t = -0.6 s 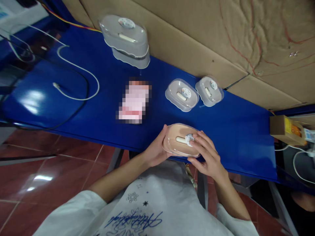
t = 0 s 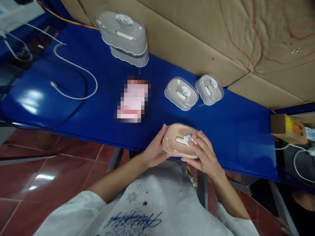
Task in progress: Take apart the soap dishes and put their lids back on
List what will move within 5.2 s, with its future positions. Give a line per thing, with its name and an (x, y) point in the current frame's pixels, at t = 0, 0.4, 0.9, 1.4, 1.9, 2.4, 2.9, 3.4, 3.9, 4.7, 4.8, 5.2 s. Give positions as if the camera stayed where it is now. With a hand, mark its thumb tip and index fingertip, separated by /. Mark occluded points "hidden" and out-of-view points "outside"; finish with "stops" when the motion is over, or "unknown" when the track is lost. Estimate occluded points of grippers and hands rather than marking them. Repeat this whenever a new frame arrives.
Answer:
pink soap dish with clear lid: (181, 140) (215, 122) (240, 121) stops
clear soap dish lid with sticker: (182, 92) (182, 92) (182, 92) (182, 92) (176, 115) (186, 108) (187, 80) stops
grey slotted soap dish tray: (181, 95) (181, 95) (181, 95) (181, 95) (175, 120) (172, 133) (172, 137) (180, 123) (179, 111) (183, 100) stops
cream soap dish base: hidden hidden hidden hidden hidden hidden hidden (170, 138) (165, 136) (173, 123) (173, 122) (176, 120)
clear soap dish lid with sticker: (210, 88) (210, 88) (210, 88) (210, 88) (210, 88) (210, 88) (210, 88) (210, 88) (210, 88) (210, 85) (210, 84) (202, 126)
grey soap dish: (209, 91) (209, 91) (209, 91) (209, 91) (209, 91) (209, 91) (209, 91) (209, 91) (209, 91) (208, 88) (208, 87) (199, 129)
left hand: (168, 124)/(190, 132) (170, 127)/(185, 126) (163, 130)/(177, 127) (164, 132)/(177, 132) (152, 121)/(172, 121) (154, 122)/(168, 119) (155, 123)/(168, 122) (154, 122)/(164, 121) (164, 145)/(162, 124) (163, 134)/(172, 131) (166, 132)/(174, 128) (181, 165)/(171, 119)
right hand: (182, 158)/(189, 144) (210, 136)/(224, 123) (186, 116)/(191, 99) (202, 123)/(211, 100) (180, 134)/(182, 108) (189, 122)/(190, 104) (175, 155)/(169, 129) (180, 137)/(178, 117) (177, 124)/(176, 106) (203, 93)/(213, 78) (203, 93)/(214, 79) (196, 145)/(202, 114)

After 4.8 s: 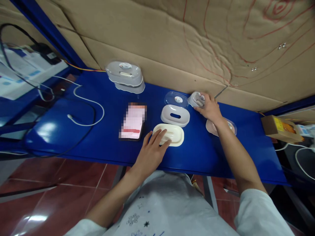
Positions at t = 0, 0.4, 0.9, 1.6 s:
clear soap dish lid with sticker: (198, 99) (192, 136) (201, 126) (204, 116)
grey soap dish: (197, 102) (191, 138) (184, 156) (188, 154)
left hand: (164, 146)/(171, 141) (177, 172)/(167, 133) (182, 174)/(171, 140) (187, 172)/(177, 138)
right hand: (194, 107)/(200, 94) (191, 154)/(191, 125) (198, 134)/(202, 121) (190, 178)/(182, 144)

